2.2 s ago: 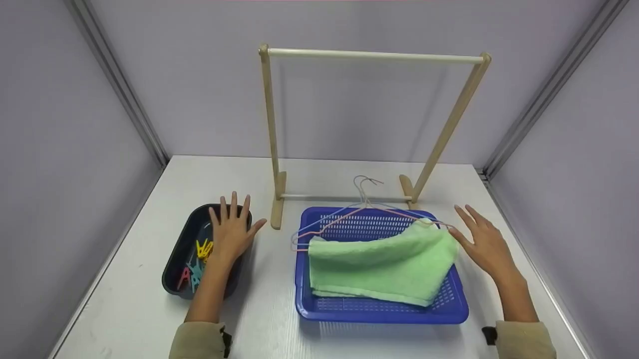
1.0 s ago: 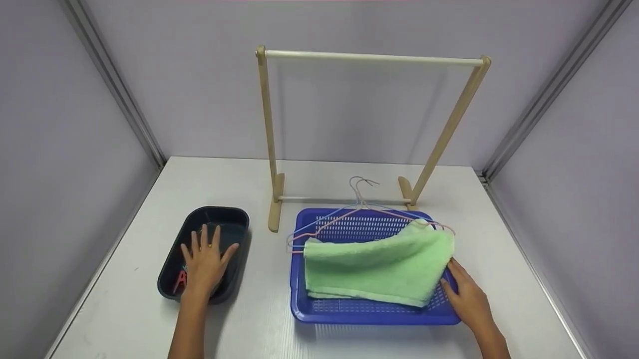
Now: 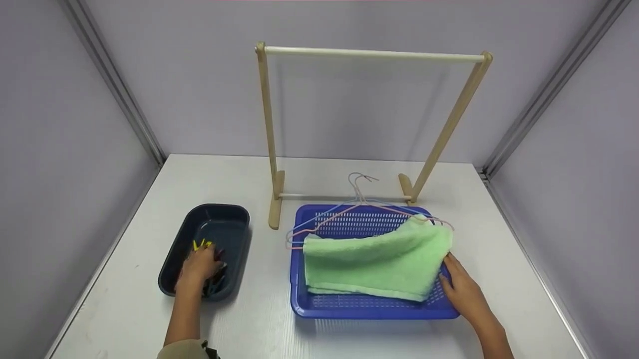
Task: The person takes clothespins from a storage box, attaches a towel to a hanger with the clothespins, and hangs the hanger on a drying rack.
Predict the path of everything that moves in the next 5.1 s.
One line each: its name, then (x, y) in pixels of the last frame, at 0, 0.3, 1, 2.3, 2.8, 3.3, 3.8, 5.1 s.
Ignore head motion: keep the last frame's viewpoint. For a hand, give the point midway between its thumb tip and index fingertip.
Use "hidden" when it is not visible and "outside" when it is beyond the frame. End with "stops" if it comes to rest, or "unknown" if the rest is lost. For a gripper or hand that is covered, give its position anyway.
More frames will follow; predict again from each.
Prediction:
yellow clothespin: (207, 245) (207, 245) hidden (222, 251) (222, 246) (222, 249) (219, 243) (230, 238)
left hand: (216, 256) (215, 255) (205, 254) (212, 242) (205, 239) (212, 237) (212, 233) (226, 229)

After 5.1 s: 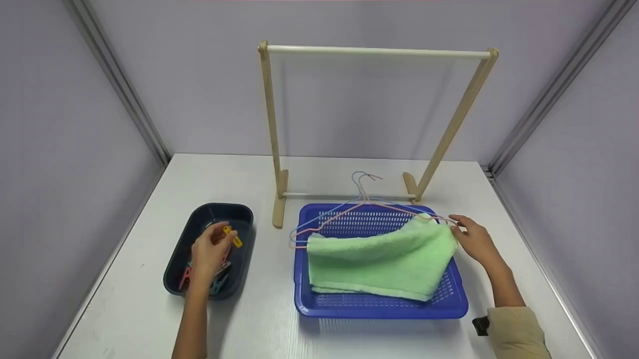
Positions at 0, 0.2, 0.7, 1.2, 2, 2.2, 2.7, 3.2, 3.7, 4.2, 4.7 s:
pink wire hanger: (365, 202) (366, 201) (371, 195) (382, 196) (381, 198) (384, 200) (382, 196) (384, 195) (389, 205) (397, 222) (396, 221)
right hand: (450, 221) (450, 222) (450, 224) (452, 231) (450, 235) (452, 235) (450, 230) (453, 228) (452, 232) stops

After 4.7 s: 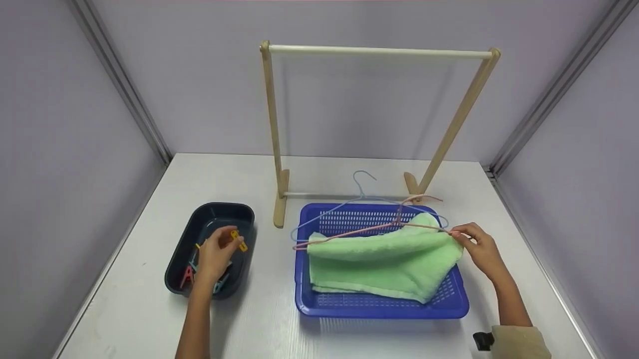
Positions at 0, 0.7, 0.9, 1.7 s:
yellow clothespin: (240, 240) (243, 238) (245, 235) (253, 228)
pink wire hanger: (397, 221) (394, 218) (392, 210) (395, 198)
left hand: (237, 233) (240, 232) (242, 229) (249, 222)
right hand: (451, 233) (455, 231) (457, 229) (466, 221)

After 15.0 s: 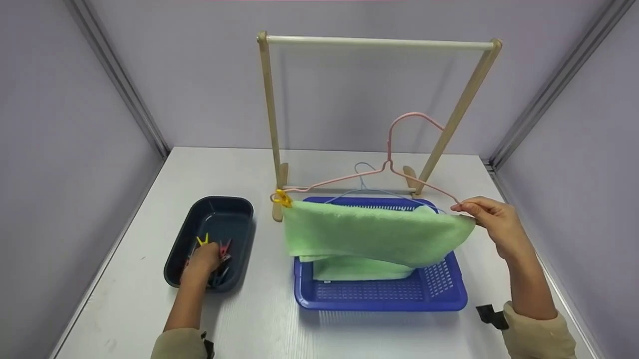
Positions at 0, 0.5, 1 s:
gray clothespin: (226, 257) (225, 251) (223, 243)
left hand: (215, 261) (215, 258) (218, 248)

